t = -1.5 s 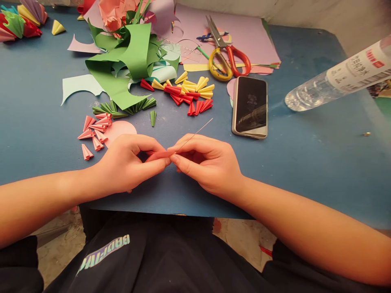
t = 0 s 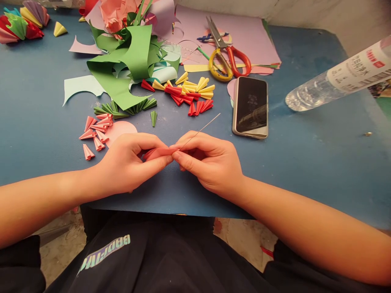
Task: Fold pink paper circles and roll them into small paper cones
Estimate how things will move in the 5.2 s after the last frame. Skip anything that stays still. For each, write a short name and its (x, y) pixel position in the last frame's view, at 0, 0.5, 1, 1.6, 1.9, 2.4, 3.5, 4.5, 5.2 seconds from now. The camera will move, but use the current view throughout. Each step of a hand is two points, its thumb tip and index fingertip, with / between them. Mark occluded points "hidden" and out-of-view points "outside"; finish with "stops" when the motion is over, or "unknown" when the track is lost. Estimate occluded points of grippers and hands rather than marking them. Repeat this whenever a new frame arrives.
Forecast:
thin metal needle: (199, 131) (198, 135) (199, 132) (202, 136) (207, 138) (206, 131) (192, 144) (193, 145) (210, 135)
left hand: (172, 158)/(169, 165) (169, 158)/(159, 171) (170, 158)/(163, 167) (168, 159)/(166, 169) (170, 157)/(168, 165) (174, 156)/(170, 162) (172, 161)/(165, 172) (171, 163)/(163, 174) (173, 158)/(164, 166)
right hand: (173, 156)/(172, 157) (171, 158)/(172, 160) (172, 160)/(173, 160) (172, 160)/(176, 162) (173, 159)/(178, 162) (175, 155)/(173, 156) (172, 162)/(180, 167) (171, 163)/(176, 164) (175, 156)/(172, 156)

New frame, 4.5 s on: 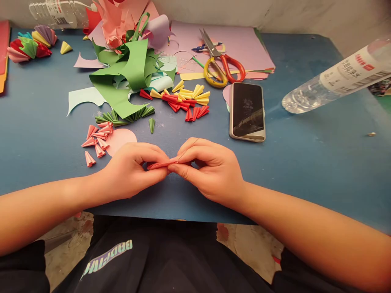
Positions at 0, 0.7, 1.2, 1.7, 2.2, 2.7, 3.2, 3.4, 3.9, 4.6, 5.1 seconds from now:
thin metal needle: (188, 151) (203, 141) (189, 152) (182, 154) (183, 166) (176, 154) (174, 154) (174, 153) (179, 151) (205, 132) (188, 140)
left hand: (168, 169)/(160, 179) (170, 164)/(161, 172) (166, 168)/(155, 176) (171, 169)/(156, 179) (170, 167)/(155, 178) (167, 170)/(148, 177) (171, 168)/(150, 177) (170, 170)/(148, 177) (169, 167)/(154, 177) (171, 170)/(157, 182) (170, 166)/(155, 178)
right hand: (167, 169)/(172, 169) (171, 162)/(169, 162) (168, 168)/(175, 170) (171, 167)/(168, 167) (168, 166)/(168, 168) (166, 171)/(170, 170) (168, 163)/(170, 166) (165, 166)/(171, 167) (166, 166)/(174, 166) (186, 146)/(188, 154) (182, 149)/(183, 127)

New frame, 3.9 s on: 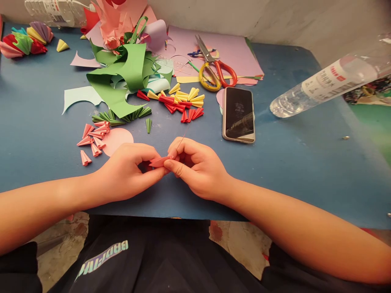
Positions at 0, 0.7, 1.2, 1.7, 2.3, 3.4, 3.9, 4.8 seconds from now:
folded pink paper piece: (159, 162) (160, 166) (159, 161) (159, 165) (165, 158) (169, 160) (162, 161) (163, 155)
thin metal needle: (175, 150) (199, 132) (184, 140) (174, 159) (179, 154) (174, 160) (173, 147) (178, 150)
left hand: (166, 166)/(151, 176) (167, 169)/(154, 180) (166, 165)/(152, 177) (165, 169)/(147, 176) (157, 162)/(166, 162) (167, 167)/(166, 162) (170, 158)/(167, 153) (165, 151)/(164, 151)
right hand: (162, 165)/(170, 164) (182, 145)/(184, 153) (177, 148)/(179, 128) (166, 166)/(167, 169) (170, 158)/(174, 162) (164, 166)/(171, 168) (169, 163)/(167, 164) (171, 155)/(172, 159)

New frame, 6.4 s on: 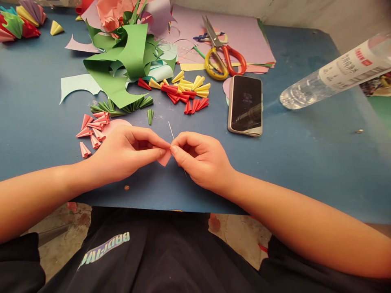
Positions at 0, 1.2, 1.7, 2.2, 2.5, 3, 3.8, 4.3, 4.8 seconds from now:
folded pink paper piece: (165, 157) (166, 148) (166, 152) (167, 156) (169, 150) (168, 149) (166, 149) (170, 149) (162, 144)
thin metal needle: (177, 148) (179, 147) (180, 140) (181, 141) (180, 144) (177, 147) (174, 153) (176, 151) (185, 136)
left hand: (168, 153)/(172, 155) (171, 153)/(174, 143) (170, 155)/(175, 151) (172, 175)/(177, 155) (159, 168)/(175, 152) (168, 153)/(173, 150) (167, 154)/(177, 141) (172, 146)/(168, 155) (168, 150)/(161, 154)
right hand: (170, 149)/(173, 158) (171, 146)/(175, 155) (176, 160)/(170, 159) (170, 164)/(172, 163) (169, 158)/(172, 159) (169, 155)/(172, 160) (168, 154)/(172, 165) (170, 153)/(170, 162) (186, 135)/(175, 141)

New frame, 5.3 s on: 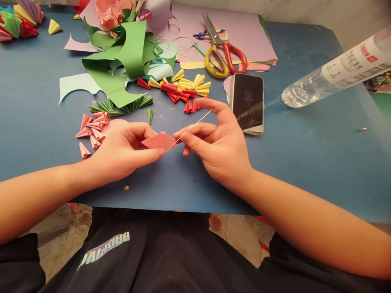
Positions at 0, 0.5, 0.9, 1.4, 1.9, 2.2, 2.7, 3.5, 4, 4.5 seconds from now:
folded pink paper piece: (159, 142) (161, 139) (160, 138) (160, 147) (155, 158) stops
thin metal needle: (188, 131) (187, 131) (188, 131) (189, 133) (188, 137) (187, 137) (184, 137) (173, 142) (175, 138) (174, 136)
left hand: (166, 153)/(149, 154) (170, 153)/(148, 152) (167, 149)/(147, 148) (171, 155)/(170, 142) (173, 160)/(165, 160) (173, 162)/(166, 163) (172, 168)/(163, 166) (176, 170)/(166, 166) stops
right hand: (177, 136)/(197, 104) (176, 134)/(190, 110) (181, 133)/(189, 121) (178, 136)/(186, 130) (179, 141)/(184, 129) (179, 140)/(186, 124) (172, 158)/(179, 128) (166, 166)/(173, 154) stops

